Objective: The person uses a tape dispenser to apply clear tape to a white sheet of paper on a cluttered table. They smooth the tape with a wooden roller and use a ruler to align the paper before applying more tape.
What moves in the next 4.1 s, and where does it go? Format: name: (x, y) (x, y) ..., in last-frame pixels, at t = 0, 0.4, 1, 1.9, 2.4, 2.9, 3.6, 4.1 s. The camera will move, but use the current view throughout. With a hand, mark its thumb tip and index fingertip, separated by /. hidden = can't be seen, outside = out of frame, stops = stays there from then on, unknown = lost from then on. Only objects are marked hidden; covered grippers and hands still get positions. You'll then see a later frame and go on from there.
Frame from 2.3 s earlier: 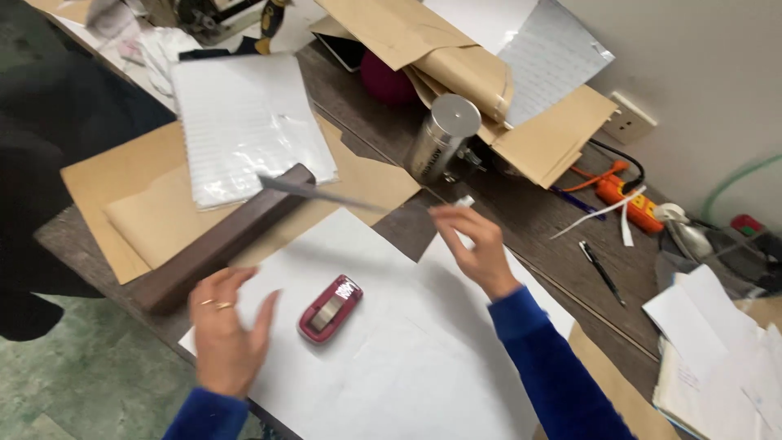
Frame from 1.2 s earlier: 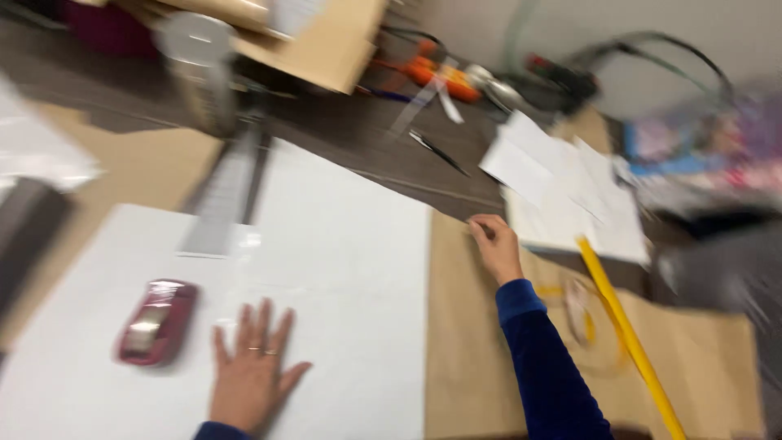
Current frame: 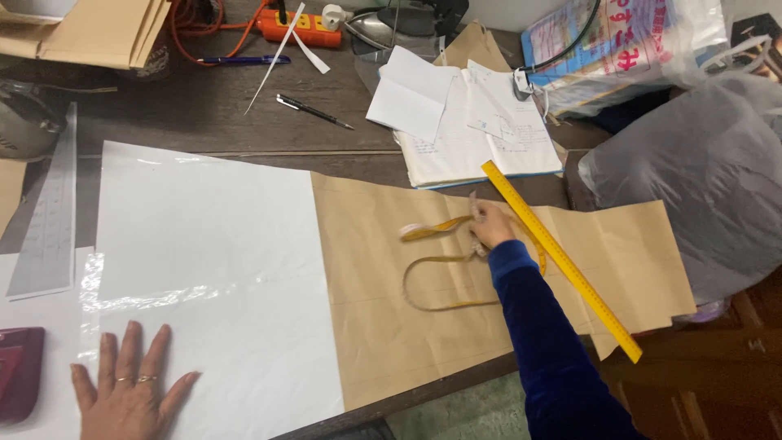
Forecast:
white and brown paper pattern: (293, 293) (275, 294) (282, 296) (291, 297) (295, 304) (296, 300) (310, 289) (327, 291)
yellow measuring tape: (462, 244) (570, 67) (499, 119) stops
left hand: (193, 377)/(162, 327) (257, 400)/(241, 352) unknown
right hand: (472, 227)/(471, 209) (593, 56)/(627, 21) (666, 282)/(677, 283) (700, 284)/(697, 291) unknown

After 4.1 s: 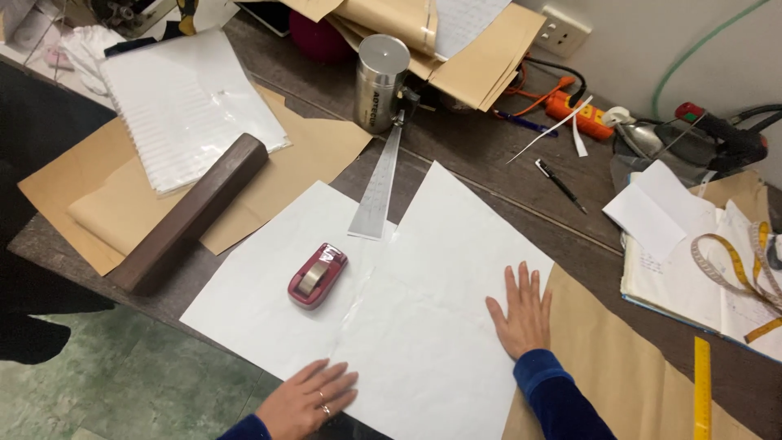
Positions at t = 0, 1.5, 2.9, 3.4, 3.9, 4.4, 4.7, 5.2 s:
tapered printed paper strip: (378, 193) (372, 195) (404, 182) stops
left hand: (337, 407)/(357, 392) (369, 230)/(338, 206) (381, 205)/(369, 209) (381, 206)/(369, 206) (382, 208)/(368, 206) (384, 206)/(370, 203) stops
right hand: (490, 301)/(509, 269) (404, 164)/(400, 176) (428, 160)/(429, 144) (428, 157)/(428, 154) (419, 158)/(419, 158) stops

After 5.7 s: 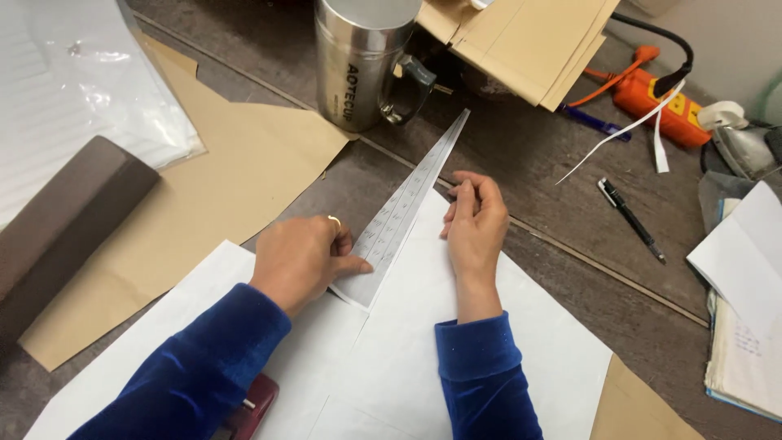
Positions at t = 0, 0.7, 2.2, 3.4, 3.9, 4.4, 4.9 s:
left hand: (367, 271)/(341, 263) (355, 276)/(343, 216) (360, 300)/(376, 276) (384, 300)/(393, 263) (376, 327)/(371, 286) (381, 333)/(378, 289) (366, 344)/(374, 304)
right hand: (468, 184)/(456, 176) (393, 219)/(403, 210) (401, 222)/(409, 212) (399, 255)/(402, 236) (389, 261)/(403, 237) (380, 267)/(401, 227) (378, 270)/(401, 229)

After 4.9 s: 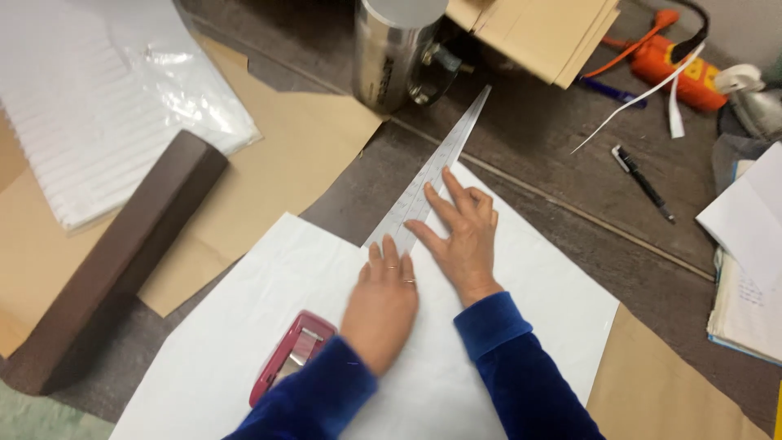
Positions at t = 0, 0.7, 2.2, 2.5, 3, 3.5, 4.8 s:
tapered printed paper strip: (422, 183) (430, 190) (457, 169) (450, 173) (441, 185) (447, 185) (395, 233)
dark wooden bar: (119, 259) (171, 210) (427, 156) (426, 158) (422, 158) (436, 146) (420, 162)
left hand: (399, 284)/(404, 253) (198, 238)/(153, 188) (431, 180)/(424, 117) (432, 180)/(423, 112) (423, 198)/(410, 130) (434, 181)/(429, 117) (204, 384)/(203, 353)

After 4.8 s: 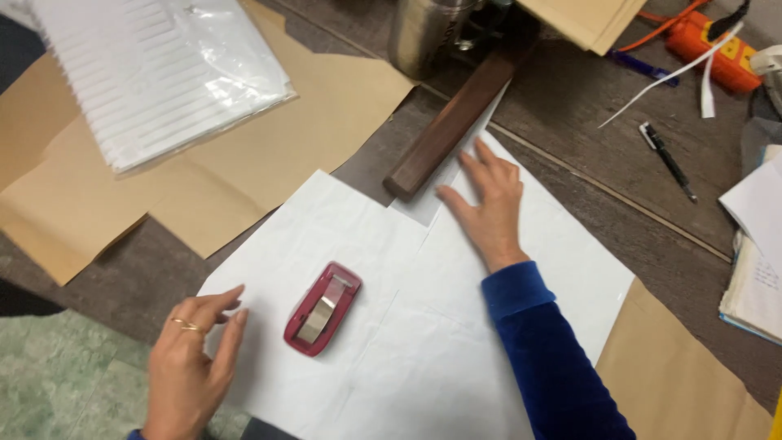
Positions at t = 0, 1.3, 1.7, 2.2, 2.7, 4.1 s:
maroon tape dispenser: (323, 309) (316, 320) (315, 317) (315, 315) (307, 322) (309, 313)
strip of clear tape: hidden hidden (356, 265) (344, 273) (415, 242) (472, 318)
left hand: (243, 315)/(242, 288) (338, 329)/(301, 309) (336, 327)/(300, 309) (337, 328)/(300, 306) (340, 342)/(286, 297) (476, 336)/(462, 314)
right hand: (436, 191)/(459, 153) (324, 304)/(339, 300) (377, 242)/(396, 241) (344, 260)/(367, 243) (413, 228)/(432, 264) (477, 316)/(519, 299)

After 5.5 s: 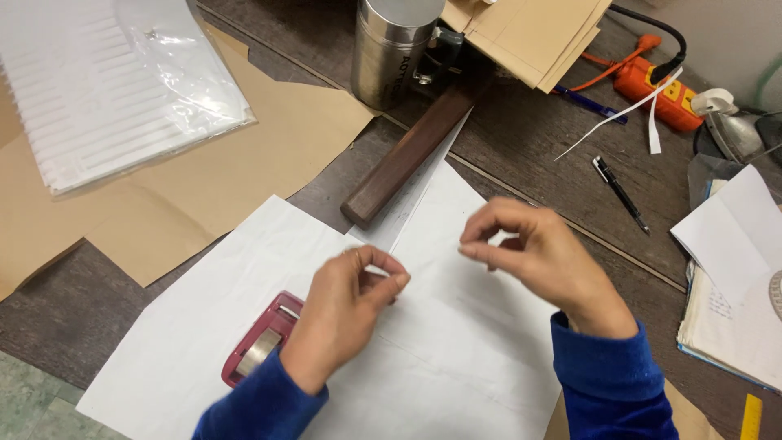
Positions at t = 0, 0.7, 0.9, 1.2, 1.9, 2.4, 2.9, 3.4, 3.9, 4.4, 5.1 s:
strip of clear tape: (434, 263) (424, 225) (421, 225) (412, 231) (402, 239) (400, 242) stops
left hand: (405, 277)/(401, 279) (397, 248)/(393, 244) (393, 248)/(390, 247) (385, 255)/(383, 251) (380, 267)/(376, 264) (378, 267)/(373, 265) (376, 266)/(373, 264) (378, 269)/(374, 266) (389, 275)/(406, 241) (373, 320)/(385, 279) (305, 354)/(265, 333)
right hand: (461, 253)/(466, 248) (448, 213)/(449, 201) (444, 213)/(444, 202) (435, 220)/(431, 207) (414, 223)/(416, 203) (416, 229)/(420, 209) (418, 226)/(421, 211) (416, 226)/(420, 213) (414, 226)/(430, 213) (424, 209)/(435, 211) (281, 339)/(271, 337)

